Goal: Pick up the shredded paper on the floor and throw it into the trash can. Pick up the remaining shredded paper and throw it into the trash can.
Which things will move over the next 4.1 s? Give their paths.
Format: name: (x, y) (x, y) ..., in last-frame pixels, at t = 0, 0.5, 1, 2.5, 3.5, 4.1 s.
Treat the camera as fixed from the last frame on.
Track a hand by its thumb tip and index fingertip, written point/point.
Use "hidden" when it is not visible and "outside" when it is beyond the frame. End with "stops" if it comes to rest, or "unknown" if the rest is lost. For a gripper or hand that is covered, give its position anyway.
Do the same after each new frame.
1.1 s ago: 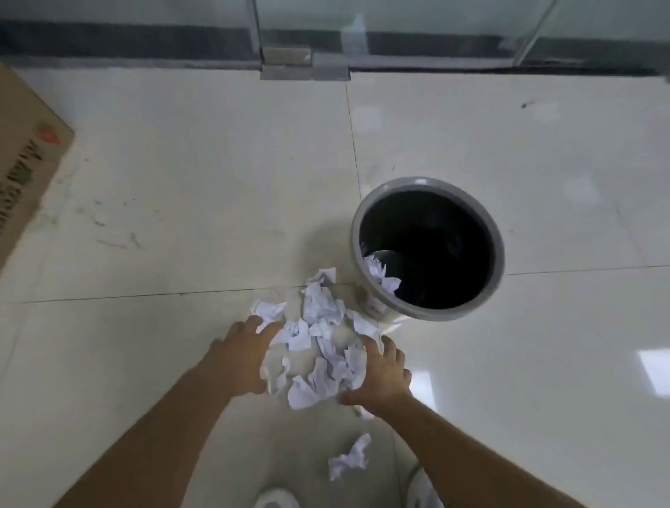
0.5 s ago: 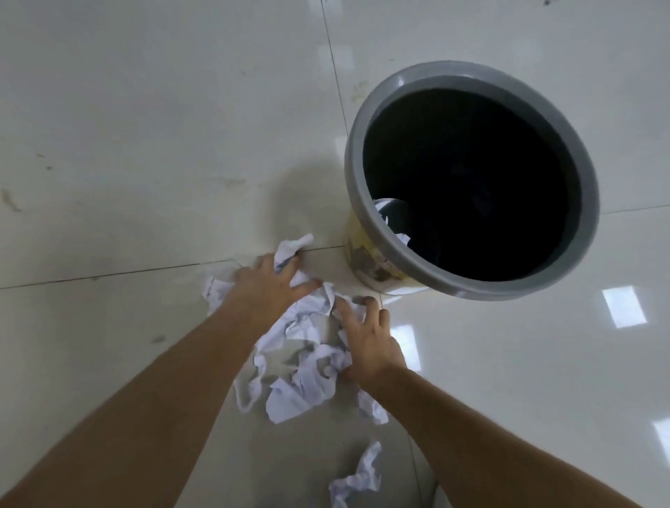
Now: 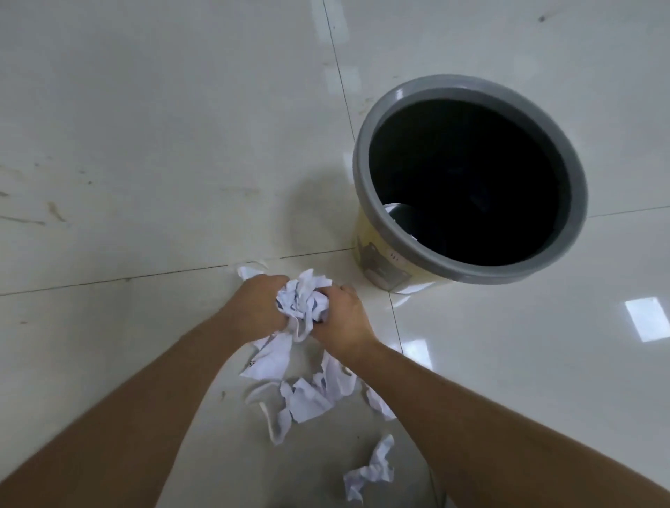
bunch of white paper scraps: (304, 300) (410, 30) (503, 130) (423, 223) stops
bunch of white paper scraps: (309, 390) (309, 390) (309, 390) (304, 390) (281, 233) (514, 79)
left hand: (283, 315)/(291, 297) (356, 74)/(376, 46) (469, 179)/(467, 106) (290, 424)/(284, 332) (277, 249)/(264, 250) (489, 99)/(488, 77)
right hand: (311, 316)/(308, 300) (423, 63)/(437, 31) (538, 173)/(566, 125) (350, 475)/(339, 373) (292, 244)/(295, 228) (508, 102)/(556, 59)

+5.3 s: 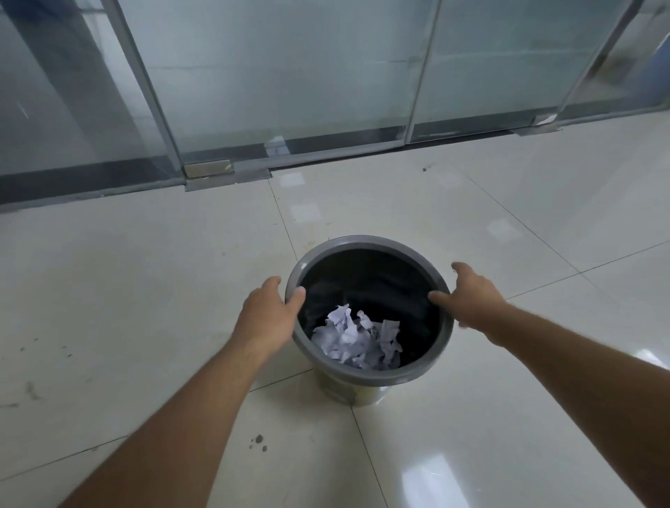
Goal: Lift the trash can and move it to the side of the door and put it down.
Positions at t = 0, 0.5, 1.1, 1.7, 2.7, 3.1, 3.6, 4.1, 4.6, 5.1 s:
gray-rimmed trash can: (367, 317) (363, 311) hidden hidden hidden hidden hidden hidden outside outside
left hand: (306, 283)/(284, 279) (288, 295)/(288, 284) unknown
right hand: (433, 294)/(454, 270) (444, 305)/(440, 289) unknown

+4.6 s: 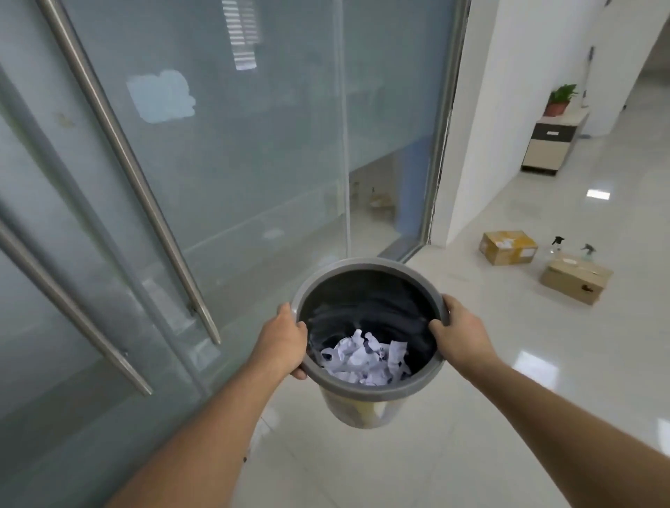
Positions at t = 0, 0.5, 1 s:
gray-rimmed trash can: (368, 337) (359, 447) (356, 483)
left hand: (299, 317)/(298, 317) (317, 441)/(315, 433) (324, 480)/(321, 470)
right hand: (435, 322)/(432, 304) (401, 452)/(399, 433) (389, 487)/(389, 469)

